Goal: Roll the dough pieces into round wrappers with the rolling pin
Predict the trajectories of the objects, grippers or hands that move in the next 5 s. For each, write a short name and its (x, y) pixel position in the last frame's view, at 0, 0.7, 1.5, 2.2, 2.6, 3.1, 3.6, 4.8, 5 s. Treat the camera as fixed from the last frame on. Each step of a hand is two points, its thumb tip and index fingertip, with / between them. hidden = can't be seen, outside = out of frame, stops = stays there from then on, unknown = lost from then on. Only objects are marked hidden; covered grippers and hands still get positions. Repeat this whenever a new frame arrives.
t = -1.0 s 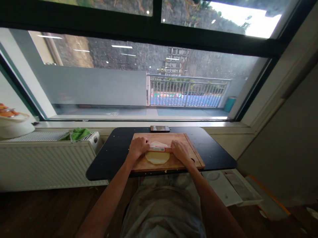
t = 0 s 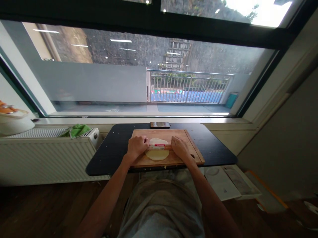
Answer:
wooden rolling pin with red label: (158, 147) (157, 146) (157, 148) (157, 148) (157, 148) (156, 145) (156, 151) (155, 156) (156, 157)
left hand: (147, 138)/(145, 142) (147, 139)/(144, 143) (147, 141)/(144, 145) (147, 141)/(144, 146) (147, 141)/(145, 146) (146, 139)/(144, 143) (146, 146)/(144, 148) (143, 151)/(143, 153) (143, 152)/(143, 154)
right hand: (173, 139)/(171, 142) (168, 137)/(167, 137) (166, 141)/(167, 144) (166, 139)/(166, 143) (166, 139)/(166, 143) (165, 136)/(166, 140) (166, 141)/(167, 144) (169, 148)/(169, 150) (169, 150)/(169, 152)

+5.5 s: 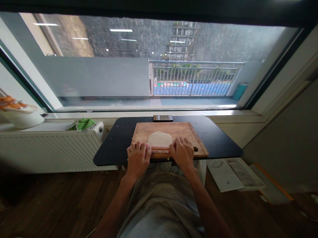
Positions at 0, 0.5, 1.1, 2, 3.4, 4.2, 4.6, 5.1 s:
left hand: (148, 147)/(148, 147) (149, 150)/(148, 149) (149, 154)/(148, 150) (150, 155)/(147, 151) (154, 152)/(149, 145) stops
right hand: (174, 142)/(173, 144) (174, 144)/(173, 146) (176, 147)/(173, 150) (174, 147)/(171, 150) (171, 142)/(172, 146) (167, 146)/(165, 143) (159, 150)/(159, 143) (157, 145)/(160, 144)

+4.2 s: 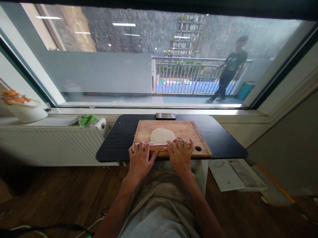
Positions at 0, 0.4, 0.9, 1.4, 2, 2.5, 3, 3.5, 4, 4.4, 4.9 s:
wooden rolling pin with red label: (161, 146) (161, 146) (161, 145) (160, 143) (159, 139) (160, 142) (159, 139) (159, 141) (160, 143) (159, 142) (160, 138)
left hand: (156, 150)/(151, 143) (155, 151)/(151, 143) (155, 151)/(152, 140) (155, 151)/(153, 140) (155, 151)/(153, 139) (155, 150)/(153, 140) (155, 150)/(152, 138) (155, 150)/(152, 139) (155, 150)/(152, 140) (156, 149)/(152, 139) (154, 139)/(151, 131)
right hand: (170, 145)/(167, 141) (161, 148)/(162, 142) (159, 144)/(162, 143) (159, 136)/(162, 133) (158, 130)/(159, 124) (161, 135)/(161, 137) (158, 130)/(159, 132) (160, 134)/(160, 137) (160, 138)/(161, 136) (159, 135)/(160, 135) (161, 131)/(163, 133)

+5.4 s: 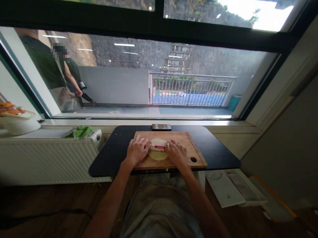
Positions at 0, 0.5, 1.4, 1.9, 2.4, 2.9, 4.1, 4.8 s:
wooden rolling pin with red label: (157, 147) (157, 151) (157, 144) (157, 154) (158, 147) (157, 154) (158, 149) (158, 150)
left hand: (150, 142)/(149, 141) (148, 149)/(147, 144) (149, 138)/(150, 134) (146, 152)/(149, 147) (150, 144)/(151, 139) (150, 146)/(150, 145) (154, 147)/(151, 146) (154, 148)/(153, 145)
right hand: (168, 143)/(167, 146) (168, 146)/(167, 148) (168, 139)/(167, 139) (169, 148)/(168, 143) (169, 143)/(167, 142) (169, 153)/(170, 147) (168, 140)/(167, 138) (171, 144)/(170, 142)

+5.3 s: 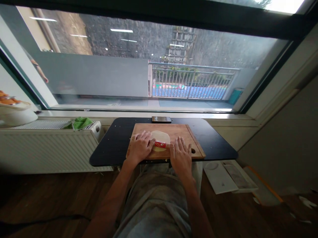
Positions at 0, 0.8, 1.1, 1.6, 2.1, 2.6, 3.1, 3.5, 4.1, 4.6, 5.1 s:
left hand: (154, 139)/(153, 135) (154, 141)/(155, 137) (155, 143)/(155, 137) (156, 144)/(156, 138) (156, 143)/(155, 137) (155, 142)/(156, 137) (155, 143)/(155, 137) (156, 145)/(155, 136) stops
right hand: (172, 143)/(174, 138) (172, 145)/(171, 141) (168, 137)/(171, 133) (171, 139)/(172, 136) (170, 134)/(168, 133) (176, 140)/(174, 139) (174, 135)/(173, 134) (172, 133)/(170, 131) (175, 140)/(177, 137) (171, 133)/(170, 134) (174, 140)/(172, 137)

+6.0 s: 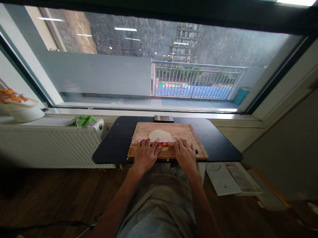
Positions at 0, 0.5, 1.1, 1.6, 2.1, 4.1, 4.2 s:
wooden rolling pin with red label: (160, 144) (159, 140) (160, 143) (160, 141) (160, 144) (160, 137) (161, 138)
left hand: (159, 146)/(159, 138) (160, 147)/(158, 137) (160, 147)/(159, 138) (160, 147)/(159, 136) (160, 147)/(159, 138) (150, 129)/(150, 128) (149, 132)/(148, 128)
right hand: (176, 141)/(174, 137) (172, 131)/(169, 134) (173, 140)/(175, 135) (173, 132)/(171, 133) (178, 145)/(176, 141) (176, 137)/(173, 134) (176, 136)/(174, 133)

